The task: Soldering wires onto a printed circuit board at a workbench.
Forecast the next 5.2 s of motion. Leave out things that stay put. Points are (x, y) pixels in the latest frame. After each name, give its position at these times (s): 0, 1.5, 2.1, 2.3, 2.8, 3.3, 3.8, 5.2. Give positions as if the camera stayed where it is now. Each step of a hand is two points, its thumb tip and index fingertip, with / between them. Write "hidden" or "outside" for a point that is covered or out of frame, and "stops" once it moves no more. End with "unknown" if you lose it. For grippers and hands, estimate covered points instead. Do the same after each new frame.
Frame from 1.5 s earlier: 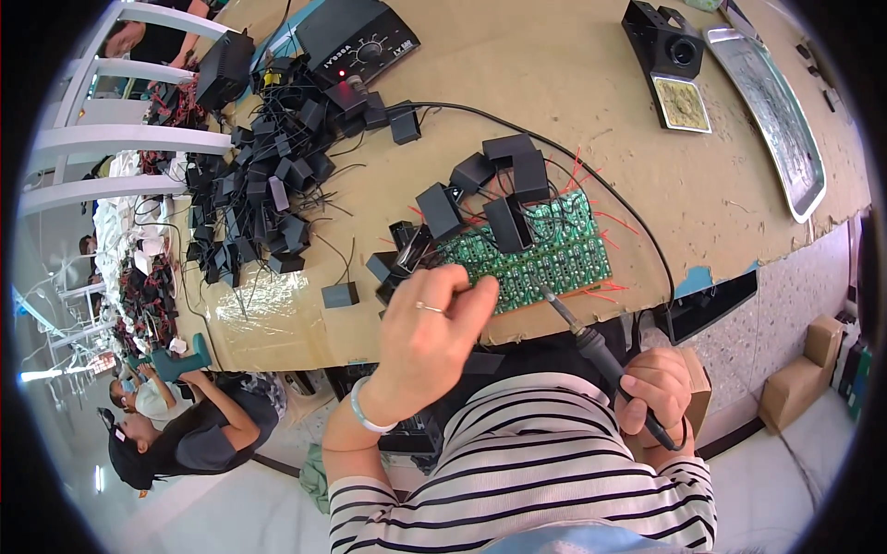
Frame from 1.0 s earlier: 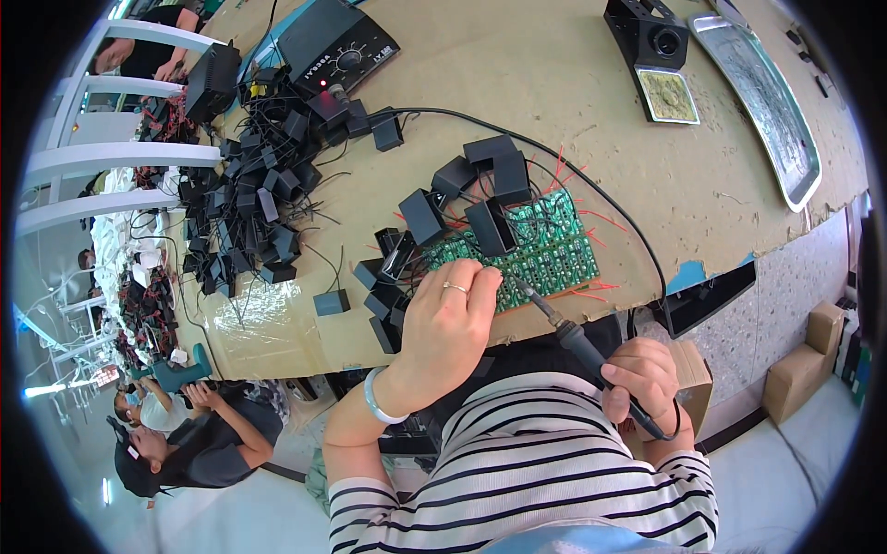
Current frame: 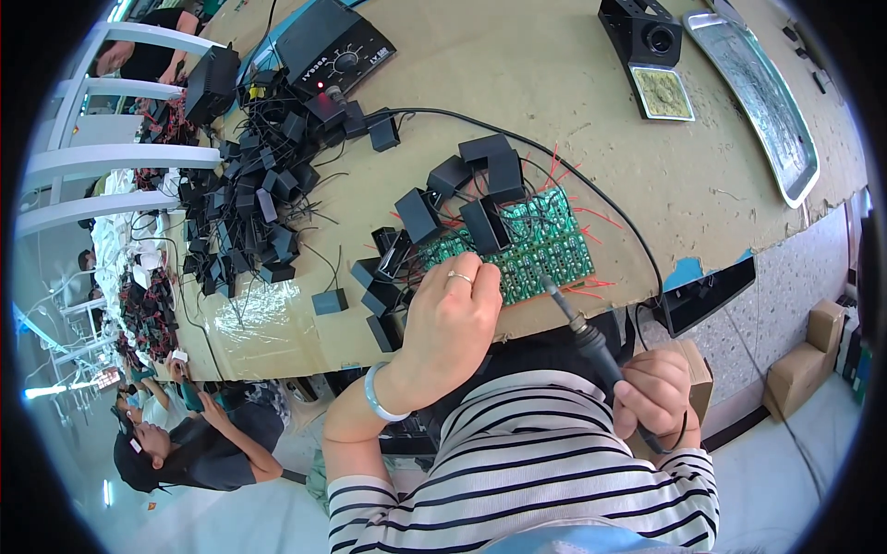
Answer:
soldering iron: (599, 357) (586, 365) (577, 373) (595, 370) (604, 362) (609, 355) (611, 360) (589, 344)
black plastic housing with wires: (330, 302) (330, 302) (330, 302) (330, 302) (330, 302) (330, 302) (360, 276) (426, 264)
left hand: (489, 285)/(488, 280) (483, 304)/(496, 292) (492, 308)/(498, 297) (492, 308)/(498, 297) (485, 307)/(493, 287) (314, 268)/(322, 242) (338, 269)/(335, 258) (495, 277)/(504, 264)
right hand: (605, 420)/(618, 382) (610, 402)/(609, 383) (592, 416)/(595, 395) (615, 424)/(617, 399) (622, 406)/(627, 386) (633, 398)/(637, 383) (627, 399)/(633, 381) (601, 378)/(608, 357)

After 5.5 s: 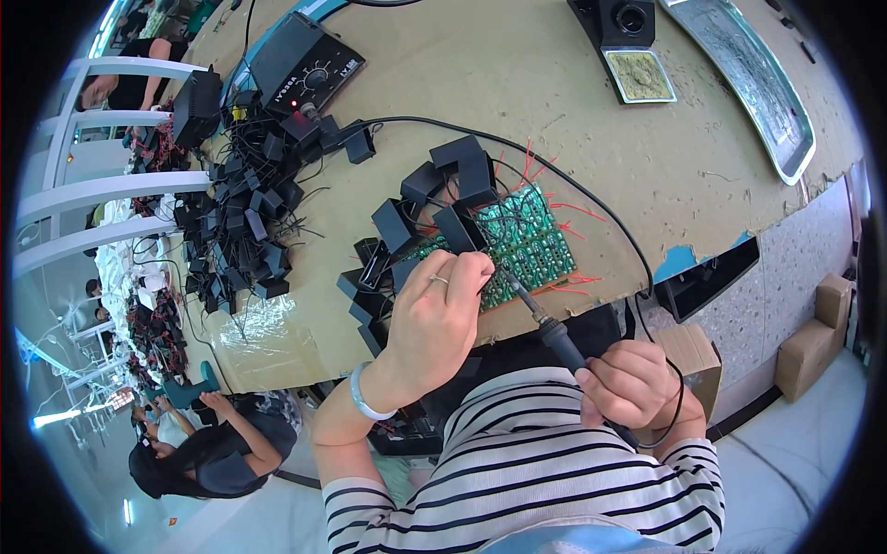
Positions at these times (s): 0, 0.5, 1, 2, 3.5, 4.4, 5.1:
soldering iron: (565, 349) (604, 348) (597, 363) (603, 367) (614, 352) (598, 347) (575, 344)
black plastic housing with wires: (403, 274) (401, 272) (407, 282) (410, 283) (423, 281) hidden hidden
black plastic housing with wires: hidden hidden hidden hidden (296, 254) (404, 268) (405, 269)
left hand: (476, 280)/(483, 272) (481, 279)/(481, 269) (472, 320)/(494, 290) (480, 310)/(494, 292) (280, 237)/(279, 231) (479, 286)/(494, 270) (484, 286)/(493, 266)
right hand: (575, 399)/(585, 371) (627, 393)/(630, 370) (625, 399)/(623, 380) (620, 414)/(626, 387) (644, 392)/(641, 374) (623, 380)/(622, 368) (594, 378)/(591, 369)

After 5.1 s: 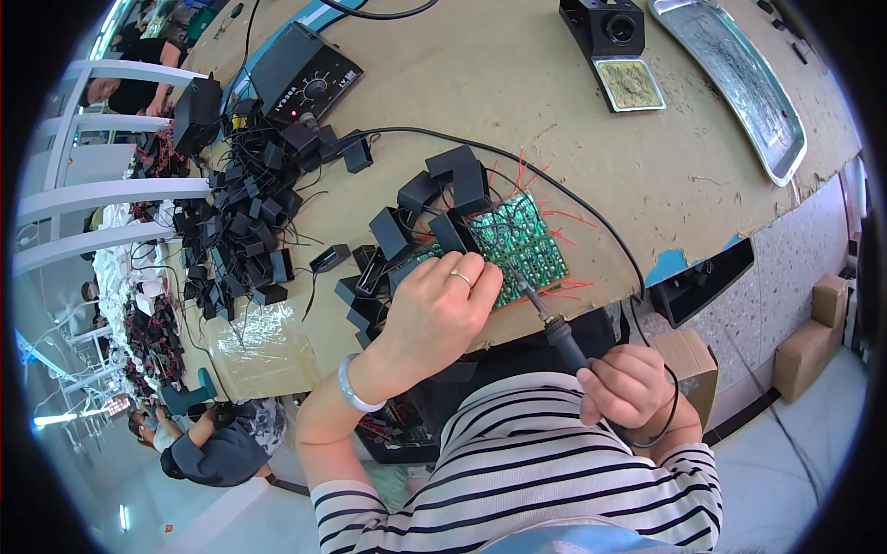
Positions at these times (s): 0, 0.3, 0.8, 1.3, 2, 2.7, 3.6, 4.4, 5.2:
soldering iron: (568, 348) (578, 356) (600, 348) (602, 352) (602, 355) (586, 364) (596, 365) (616, 358) (595, 353)
black plastic housing with wires: (402, 276) (402, 278) (402, 277) (390, 268) (371, 255) (405, 283) stops
black plastic housing with wires: (330, 258) (330, 258) (330, 258) (330, 258) (330, 258) (330, 258) (330, 258) hidden (349, 265)
left hand: (478, 292)/(487, 272) (477, 295)/(483, 280) (474, 291)/(485, 271) (468, 286)/(459, 271) (435, 284)/(434, 276) (486, 297)/(492, 286) (492, 303)/(495, 294) (376, 271)/(384, 246) (323, 257)/(332, 243)
right hand: (588, 380)/(584, 372) (585, 409)/(595, 381) (612, 400)/(623, 372) (619, 398)/(623, 374) (623, 398)/(625, 375) (609, 398)/(609, 381) (617, 409)/(618, 385) (633, 402)/(634, 385) (609, 396)/(619, 372)

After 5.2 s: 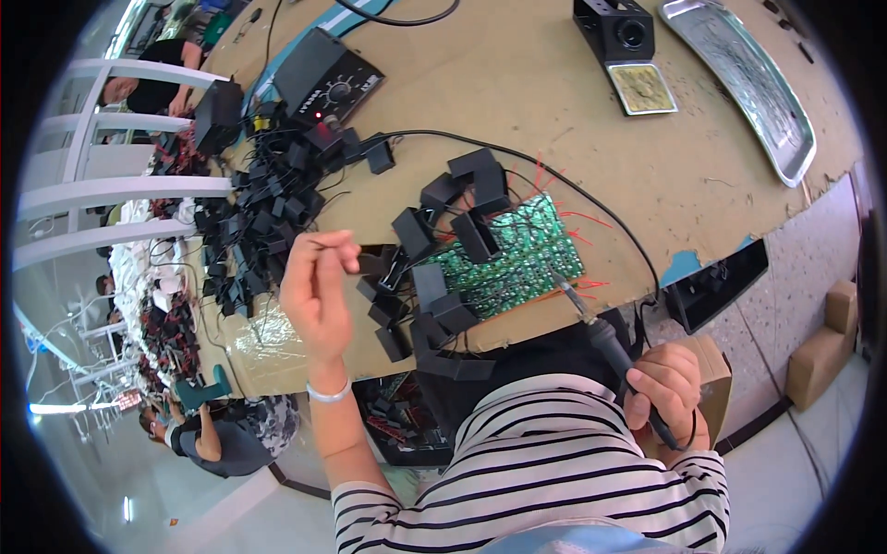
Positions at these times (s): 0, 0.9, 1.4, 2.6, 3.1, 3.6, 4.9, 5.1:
soldering iron: (613, 352) (605, 338) (601, 345) (620, 352) (614, 360) (603, 363) (631, 351) (632, 352)
black plastic housing with wires: (374, 260) hidden hidden hidden (422, 283) (420, 285) (463, 280) (463, 280)
left hand: (348, 253)/(358, 239) (495, 283)/(519, 259) (504, 285)/(521, 260) (500, 291)/(521, 270) (517, 303)/(532, 280) (522, 303)/(534, 283) (324, 246)/(328, 233) (318, 231)/(319, 227)
right hand: (625, 394)/(635, 370) (618, 376)/(622, 356) (610, 389)/(616, 363) (640, 390)/(638, 371) (623, 408)/(630, 379) (616, 407)/(622, 388) (650, 391)/(654, 375) (649, 393)/(654, 375)

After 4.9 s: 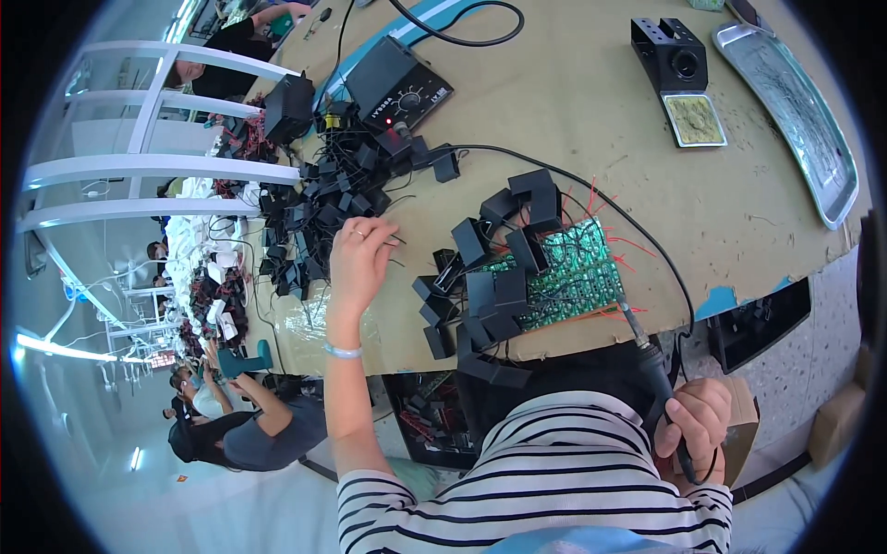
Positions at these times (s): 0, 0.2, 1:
black plastic housing with wires: (376, 202) (382, 206) (450, 244)
left hand: (384, 243)/(390, 231) (380, 228)/(382, 225) (532, 269)/(555, 257)

